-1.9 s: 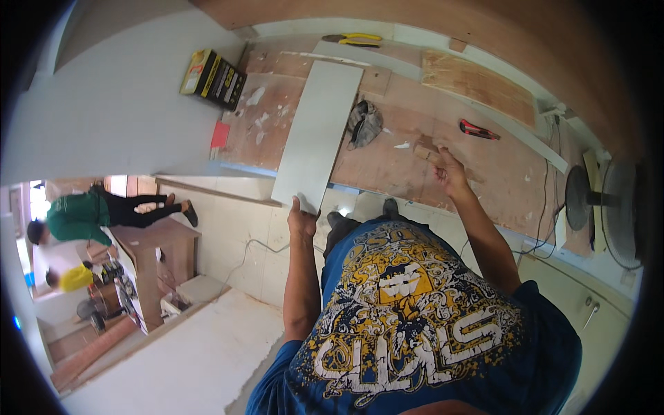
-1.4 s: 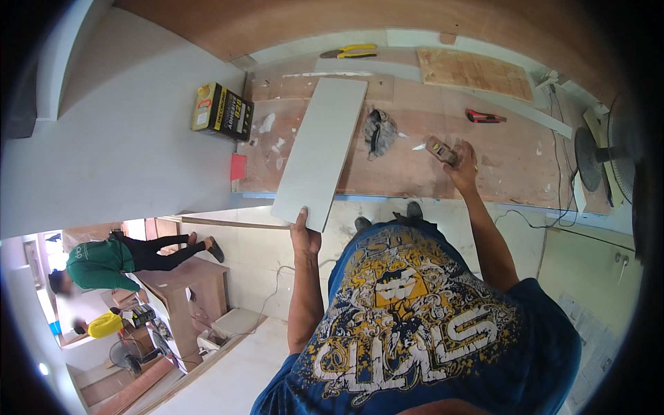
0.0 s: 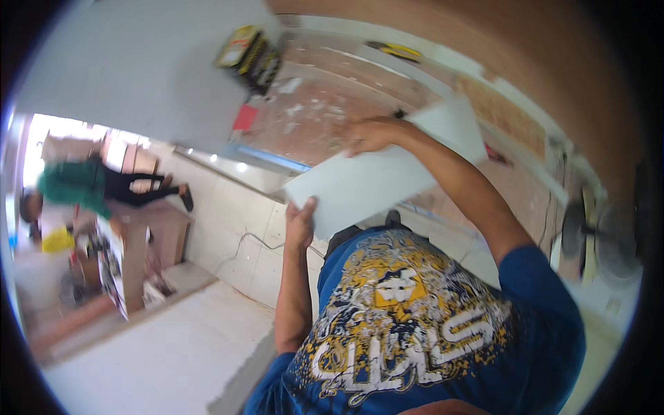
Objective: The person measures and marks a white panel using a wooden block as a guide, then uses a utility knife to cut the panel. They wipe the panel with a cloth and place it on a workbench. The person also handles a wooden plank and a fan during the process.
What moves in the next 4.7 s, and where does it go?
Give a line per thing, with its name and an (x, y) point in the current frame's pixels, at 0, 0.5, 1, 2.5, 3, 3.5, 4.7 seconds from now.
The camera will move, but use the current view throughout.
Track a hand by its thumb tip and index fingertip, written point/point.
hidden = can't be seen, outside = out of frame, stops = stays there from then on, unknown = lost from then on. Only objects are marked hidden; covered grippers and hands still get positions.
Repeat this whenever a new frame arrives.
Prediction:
white-faced plywood panel: (389, 169) (308, 170) (309, 170) (333, 156) (331, 158) (353, 158) (356, 167)
small wooden hand plane: hidden (443, 174) (438, 163) (438, 175) (445, 171) (455, 186) (425, 171)
crumpled grey cloth: (385, 134) (385, 134) (385, 134) (431, 132) stops
left hand: (314, 199)/(308, 186) (279, 233)/(278, 224) (264, 223)/(271, 218) (263, 191)/(269, 193) (267, 200)/(270, 195) (284, 180)/(288, 175) (320, 230)/(312, 230)
right hand: (349, 158)/(351, 150) (374, 161)/(371, 145) (437, 177)/(452, 157) (444, 137)/(448, 133) (441, 182)/(451, 163) (445, 186)/(453, 180) (427, 183)/(419, 164)

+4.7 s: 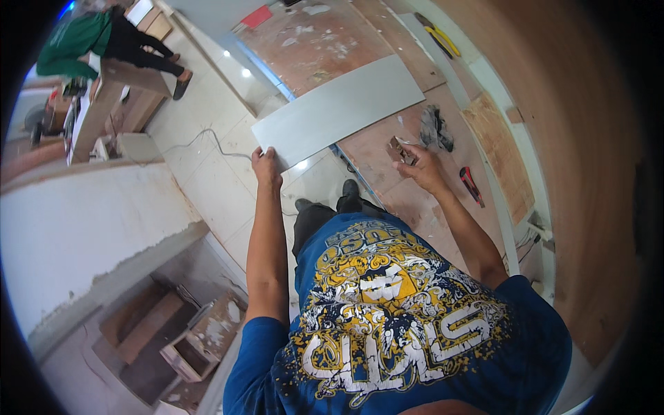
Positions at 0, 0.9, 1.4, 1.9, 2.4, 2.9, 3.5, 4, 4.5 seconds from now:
white-faced plywood panel: (338, 108) (324, 118) stops
small wooden hand plane: (402, 153) (311, 224) (310, 232) (287, 219) (281, 191) (283, 188) (277, 184) (256, 199) (251, 202)
left hand: (271, 148)/(265, 145) (326, 237)/(293, 220) (317, 248)/(301, 234) (284, 224)/(287, 217) (277, 194)/(276, 186) (283, 191)/(273, 186) (278, 186)/(269, 181) (253, 221)/(246, 196) (226, 211)/(235, 185)
right hand: (396, 164)/(401, 144) (311, 220)/(316, 207) (311, 230)/(316, 225) (300, 171)/(297, 163) (258, 116)/(266, 113) (258, 114)/(268, 111) (262, 118)/(269, 116) (257, 134)/(260, 132) (254, 132)/(257, 130)

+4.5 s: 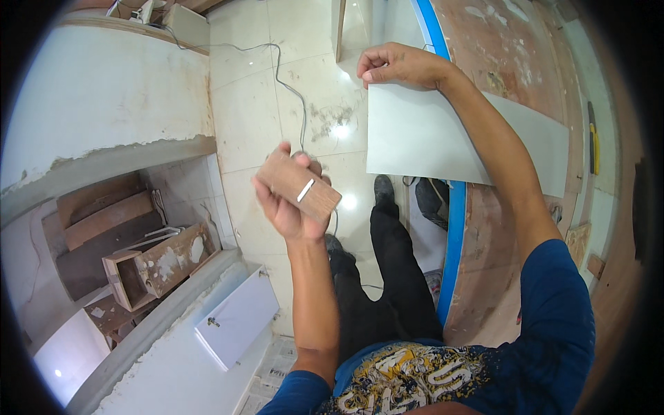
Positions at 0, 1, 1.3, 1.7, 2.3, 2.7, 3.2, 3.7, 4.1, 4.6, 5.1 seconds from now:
white-faced plywood panel: (469, 136) (505, 132) (520, 168) (492, 187) (470, 169) (458, 296) (472, 311) (481, 327) stops
small wooden hand plane: (300, 187) (316, 205) (295, 200) (330, 161) (334, 114) (496, 263) (527, 149) (528, 158) stops
red and black utility knife: (525, 305) (525, 305) (525, 305) (525, 305) (525, 305) (525, 305) (525, 305) (523, 302) (537, 260) (524, 269) (529, 269)
left hand: (252, 178)/(287, 143) (284, 188)/(317, 171) (263, 167)/(310, 151) (298, 94)/(361, 95) (315, 72)/(345, 72) (487, 241)/(500, 229) (510, 148)/(517, 133) (519, 298)/(528, 293) (530, 262)/(524, 253) (510, 272)/(521, 259) (521, 270)/(525, 262)
right hand: (364, 81)/(367, 81) (460, 114)/(461, 77) (492, 204)/(511, 184) (433, 212)/(451, 197) (493, 217)/(489, 202) (444, 336)/(446, 329) (437, 359)/(438, 356) (444, 348)/(451, 344) (479, 328)/(486, 322) (498, 273)/(519, 274) (499, 273)/(521, 271)

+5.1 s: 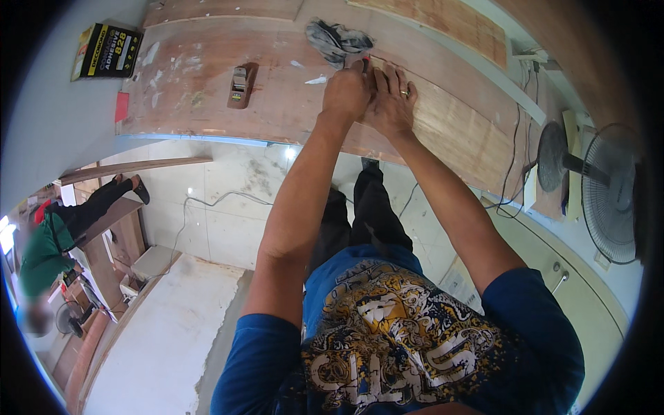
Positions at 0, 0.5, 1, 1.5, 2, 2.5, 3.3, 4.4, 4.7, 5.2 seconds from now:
red and black utility knife: (363, 68) (338, 140) (362, 70) (359, 79) (348, 91) (365, 63) (358, 66) (355, 68) (364, 59) (352, 102)
left hand: (365, 77)/(361, 69) (337, 155)/(336, 138) (365, 86)/(360, 72) (364, 100)/(362, 88) (353, 117)/(348, 97) (373, 81)/(367, 68) (362, 85)/(355, 70) (356, 87)/(351, 73) (369, 73)/(361, 63) (347, 126)/(347, 111)

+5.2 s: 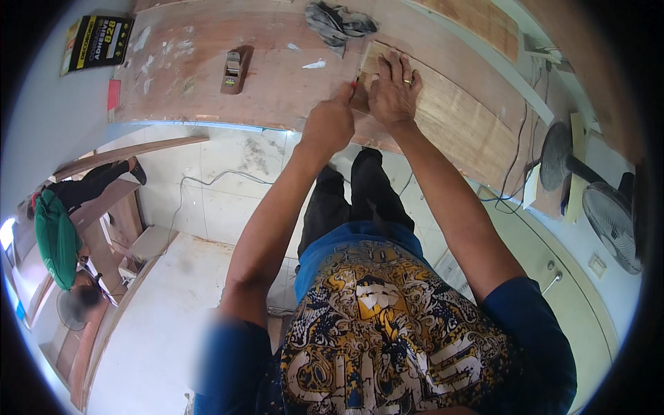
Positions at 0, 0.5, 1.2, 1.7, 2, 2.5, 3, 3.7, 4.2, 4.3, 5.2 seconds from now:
red and black utility knife: (352, 88) (349, 59) (358, 73) (359, 60) (369, 46) (344, 106) (362, 47) (340, 120) (366, 49) (366, 50) (339, 103)
left hand: (345, 112)/(346, 97) (351, 80)/(345, 64) (356, 96)/(360, 73) (353, 86)/(347, 69) (372, 63)/(364, 49) (341, 129)/(341, 111) (365, 68)/(355, 51) (333, 148)/(334, 127) (367, 69)/(359, 56) (370, 65)/(361, 52) (337, 124)/(331, 106)

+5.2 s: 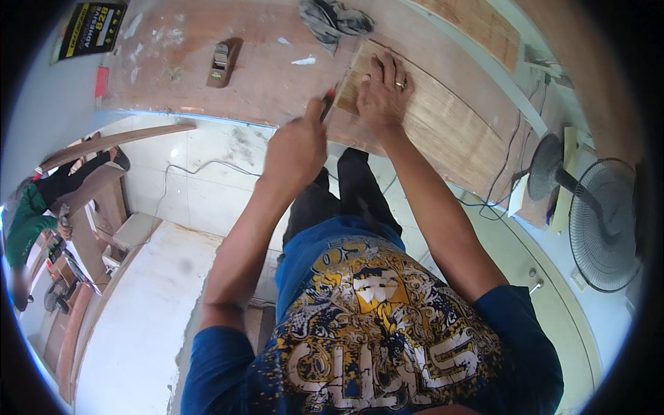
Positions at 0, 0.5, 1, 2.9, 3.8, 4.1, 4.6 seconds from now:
red and black utility knife: (327, 104) (363, 49) (338, 101) (364, 48) (356, 55) (344, 87) (293, 130)
left hand: (323, 126)/(318, 107) (362, 69)/(357, 52) (327, 127)/(329, 106) (358, 68)/(355, 50) (349, 78)/(346, 61) (331, 114)/(336, 94) (290, 158)/(285, 137)

